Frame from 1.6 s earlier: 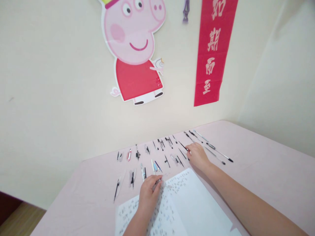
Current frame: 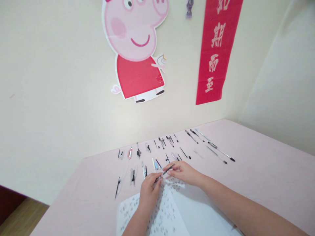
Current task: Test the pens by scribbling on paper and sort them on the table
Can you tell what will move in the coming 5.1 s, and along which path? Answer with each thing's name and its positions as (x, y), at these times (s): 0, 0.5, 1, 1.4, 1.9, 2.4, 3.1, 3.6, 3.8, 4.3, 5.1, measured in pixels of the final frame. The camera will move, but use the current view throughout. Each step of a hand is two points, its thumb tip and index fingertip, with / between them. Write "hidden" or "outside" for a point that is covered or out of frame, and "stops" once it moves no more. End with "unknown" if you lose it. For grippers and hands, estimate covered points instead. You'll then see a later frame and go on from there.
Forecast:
clear gel pen: (159, 178) (158, 172) (157, 170) (157, 171) (159, 171) (160, 172) stops
thin black ink refill: (168, 169) (163, 165) (160, 163) (160, 164) (163, 166) (165, 166) stops
clear pen barrel: (198, 154) hidden hidden hidden hidden hidden hidden hidden hidden hidden (177, 156)
left hand: (161, 179)/(164, 176) (160, 177)/(160, 173) (158, 175)/(158, 171) (159, 175)/(158, 171) (158, 176)/(159, 173) (160, 177)/(161, 174) stops
right hand: (167, 174)/(164, 176) (182, 157)/(177, 154) (196, 152)/(194, 152) (196, 151)/(194, 154) (182, 151)/(178, 151) (175, 156)/(174, 156) (172, 161)/(171, 161) (182, 149)/(180, 150) (196, 147)/(194, 146) (199, 152)/(197, 149) (178, 154)/(179, 151)

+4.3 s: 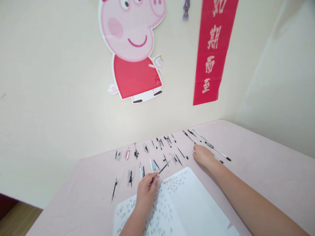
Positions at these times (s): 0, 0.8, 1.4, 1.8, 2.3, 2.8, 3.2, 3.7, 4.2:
clear pen barrel: hidden (174, 156) (174, 156) (173, 158) (170, 162) hidden hidden hidden hidden
right hand: (196, 152)/(194, 150) (175, 154)/(176, 151) (174, 154)/(175, 153) (171, 159)/(173, 156) (169, 166)/(170, 163) (168, 169)/(166, 166) (167, 168)/(166, 167) (167, 164)/(171, 174) (169, 166)/(172, 169)

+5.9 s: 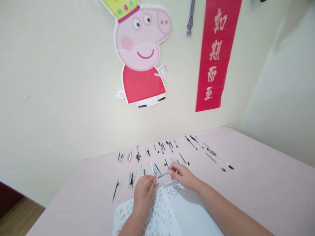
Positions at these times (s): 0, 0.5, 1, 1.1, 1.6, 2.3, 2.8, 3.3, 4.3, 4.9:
clear gel pen: (162, 175) (163, 175) (163, 176) (163, 177) (162, 175) (161, 175) (160, 170) (168, 177) (185, 174) (189, 182)
left hand: (154, 182)/(157, 177) (155, 181)/(157, 177) (155, 181)/(157, 179) (155, 182)/(157, 179) (158, 183)/(160, 179) (156, 182)/(158, 179) (157, 181)/(158, 179) (161, 185)/(165, 182) (159, 194)/(169, 192) (159, 194)/(169, 194)
right hand: (168, 172)/(171, 175) (168, 169)/(175, 179) (168, 170)/(175, 179) (168, 169)/(175, 180) (169, 170)/(165, 169) (168, 168)/(164, 168) (168, 172)/(165, 168) (171, 175)/(165, 170) (174, 182)/(176, 183) (183, 192)/(181, 192)

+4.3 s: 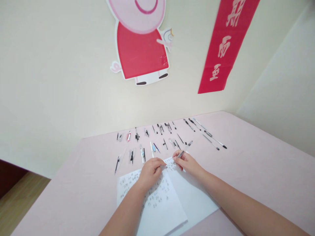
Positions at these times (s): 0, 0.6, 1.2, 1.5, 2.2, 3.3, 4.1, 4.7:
clear gel pen: (184, 151) (186, 159) stops
left hand: (158, 169)/(167, 167) (158, 168)/(167, 168) (162, 173)/(172, 171) stops
right hand: (172, 159)/(174, 159) (180, 167)/(178, 167) (180, 166)/(178, 167) (181, 167)/(178, 167) stops

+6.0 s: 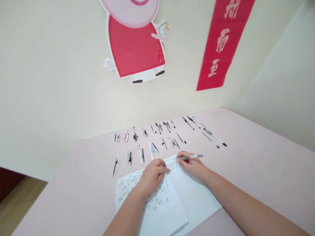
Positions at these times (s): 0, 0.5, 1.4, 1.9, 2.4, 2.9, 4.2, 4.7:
clear gel pen: (190, 157) (198, 151) (177, 163) (175, 157) (180, 148) (187, 128) (183, 122) (182, 122)
left hand: (161, 173)/(171, 172) (160, 173)/(171, 172) (178, 180)/(182, 177) (174, 178)/(178, 177) (176, 181)/(181, 174) (174, 180)/(179, 176) (173, 180)/(179, 175) (171, 179)/(178, 174)
right hand: (179, 160)/(177, 160) (187, 146)/(184, 143) (180, 158)/(172, 152) (178, 166)/(167, 160) (177, 151)/(174, 150) (189, 131)/(188, 127) (188, 129)/(185, 128) (188, 127)/(185, 128)

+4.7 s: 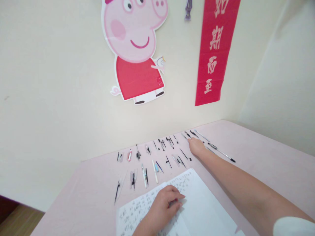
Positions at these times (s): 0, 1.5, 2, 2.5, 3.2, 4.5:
left hand: (179, 205)/(187, 200) (179, 204)/(186, 198) (178, 205)/(186, 198) (179, 204)/(186, 198) (164, 178)/(168, 177) (155, 174)/(156, 176)
right hand: (192, 143)/(189, 143) (194, 158)/(190, 156) (193, 160)/(190, 158) (190, 158)/(191, 160) (167, 178)/(169, 182) (193, 162)/(191, 162)

